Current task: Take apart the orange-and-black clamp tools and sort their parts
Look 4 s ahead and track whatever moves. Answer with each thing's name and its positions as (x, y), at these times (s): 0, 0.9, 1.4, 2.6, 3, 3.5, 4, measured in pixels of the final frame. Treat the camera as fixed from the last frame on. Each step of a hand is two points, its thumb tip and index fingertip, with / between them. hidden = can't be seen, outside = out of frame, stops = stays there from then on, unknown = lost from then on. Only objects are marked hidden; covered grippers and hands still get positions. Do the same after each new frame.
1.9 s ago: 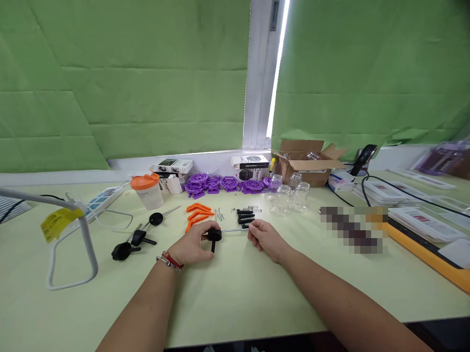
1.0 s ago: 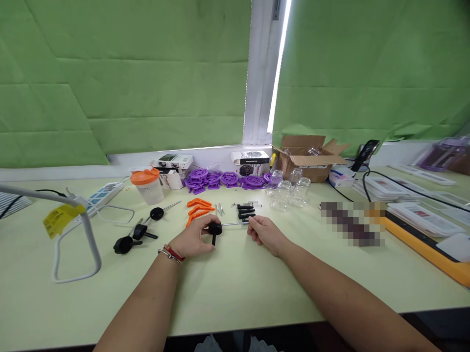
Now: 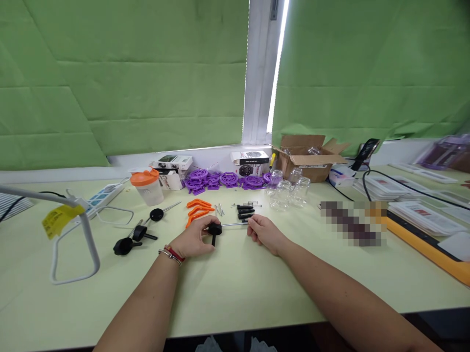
black clamp head with metal rod: (216, 229) (216, 229) (215, 227) (159, 221) (157, 220) (157, 219) hidden
left hand: (213, 247)/(222, 226) (214, 248)/(223, 226) (214, 248)/(222, 225) (169, 232)/(161, 220) (174, 213)/(160, 215) (168, 211)/(165, 219) (170, 212)/(166, 219)

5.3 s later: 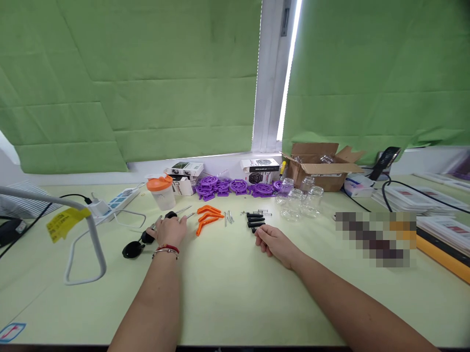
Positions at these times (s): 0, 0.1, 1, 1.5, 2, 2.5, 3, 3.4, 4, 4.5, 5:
black clamp head with metal rod: (171, 216) (171, 216) (180, 216) (183, 220) (175, 212) (211, 218) (212, 228) (213, 229) (213, 228) (213, 230) (222, 231)
left hand: (185, 216)/(182, 225) (184, 215)/(182, 224) (181, 219)/(178, 211) (188, 225)/(184, 214) (188, 216)/(176, 207) (214, 227)/(214, 212) (212, 245)/(221, 226) (215, 249)/(220, 229) (215, 250)/(220, 226) (217, 248)/(221, 226) (227, 247)/(227, 224)
right hand: (258, 230)/(256, 237) (258, 229)/(256, 237) (258, 230)/(256, 237) (257, 230)/(256, 238) (252, 215)/(251, 218) (246, 210)/(243, 212) (247, 211)/(242, 212) (246, 210)/(243, 212) (246, 210)/(243, 211) (251, 211)/(250, 215) (258, 222)/(260, 224)

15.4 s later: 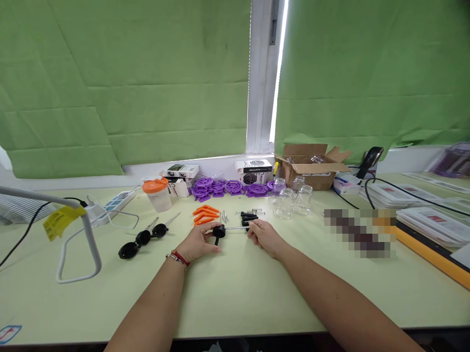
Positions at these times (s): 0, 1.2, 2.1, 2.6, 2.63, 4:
black clamp head with metal rod: (219, 231) (218, 228) (173, 224) (174, 229) stops
left hand: (222, 251)/(224, 225) (221, 249)/(222, 221) (183, 228)/(174, 222) stops

